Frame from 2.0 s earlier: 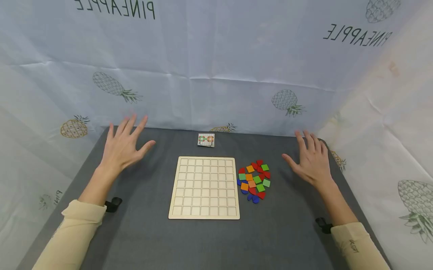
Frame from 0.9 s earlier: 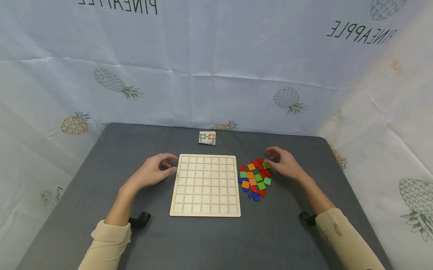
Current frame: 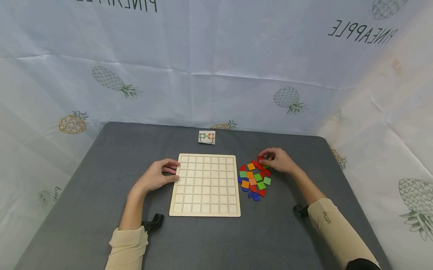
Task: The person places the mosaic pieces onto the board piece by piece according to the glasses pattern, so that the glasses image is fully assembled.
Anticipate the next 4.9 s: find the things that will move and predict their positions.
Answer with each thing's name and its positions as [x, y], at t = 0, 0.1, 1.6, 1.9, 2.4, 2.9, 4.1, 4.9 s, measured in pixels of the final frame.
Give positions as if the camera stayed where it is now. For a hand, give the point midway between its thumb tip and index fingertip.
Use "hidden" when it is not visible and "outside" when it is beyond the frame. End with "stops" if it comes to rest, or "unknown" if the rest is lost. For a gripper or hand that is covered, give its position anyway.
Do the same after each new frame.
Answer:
red quarter-circle mosaic piece: [260, 158] [260, 158] [261, 157] [255, 157] [243, 160] [237, 161] [230, 165] [230, 167]
right hand: [261, 161] [261, 160] [260, 160] [254, 160] [241, 164] [235, 165] [231, 166] [239, 164]

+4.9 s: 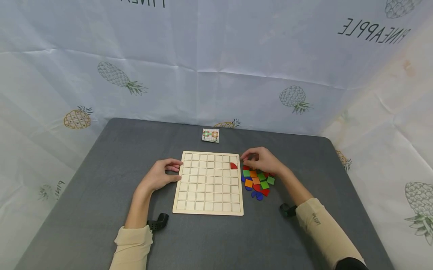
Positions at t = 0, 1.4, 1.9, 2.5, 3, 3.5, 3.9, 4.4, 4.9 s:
orange square mosaic piece: hidden [252, 163] [242, 163] [230, 163] [226, 164] stops
right hand: [243, 163] [253, 166] [242, 166] [230, 166] [225, 167] [228, 166] [238, 165] [246, 168] [247, 165]

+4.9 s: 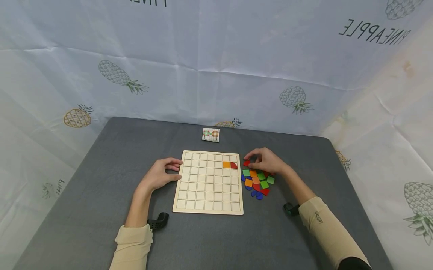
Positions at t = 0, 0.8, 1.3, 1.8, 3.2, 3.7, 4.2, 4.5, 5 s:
red quarter-circle mosaic piece: [247, 164] [246, 162] [235, 159] [222, 162] [219, 165] stops
right hand: [247, 165] [245, 165] [234, 163] [221, 165] [226, 163] [246, 160] [255, 163] [253, 170] [253, 172]

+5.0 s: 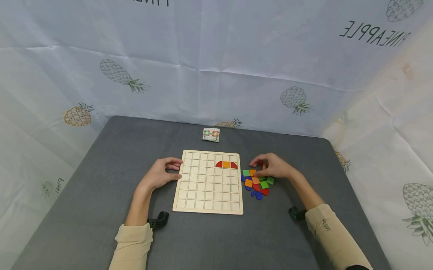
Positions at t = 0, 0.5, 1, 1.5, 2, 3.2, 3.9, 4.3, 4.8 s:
orange square mosaic piece: [252, 173] [253, 168] [251, 165] [239, 165] [225, 169] [218, 171] stops
right hand: [253, 172] [254, 170] [252, 168] [239, 168] [226, 171] [219, 172] [242, 161] [255, 161] [260, 162]

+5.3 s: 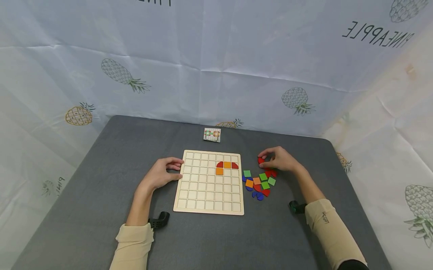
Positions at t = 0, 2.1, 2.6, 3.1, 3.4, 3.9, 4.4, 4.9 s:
red quarter-circle mosaic piece: [260, 160] [219, 178] stops
right hand: [261, 163] [219, 183] [226, 179] [242, 177] [251, 179] [256, 181] stops

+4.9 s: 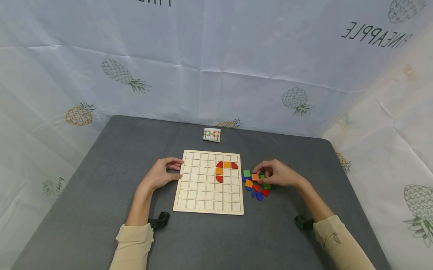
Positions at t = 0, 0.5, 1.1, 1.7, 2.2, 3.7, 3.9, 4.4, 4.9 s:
orange square mosaic piece: [255, 177] [239, 176] [228, 179] stops
right hand: [256, 180] [240, 181] [228, 183] [225, 182] [222, 184] [255, 184] [257, 188] stops

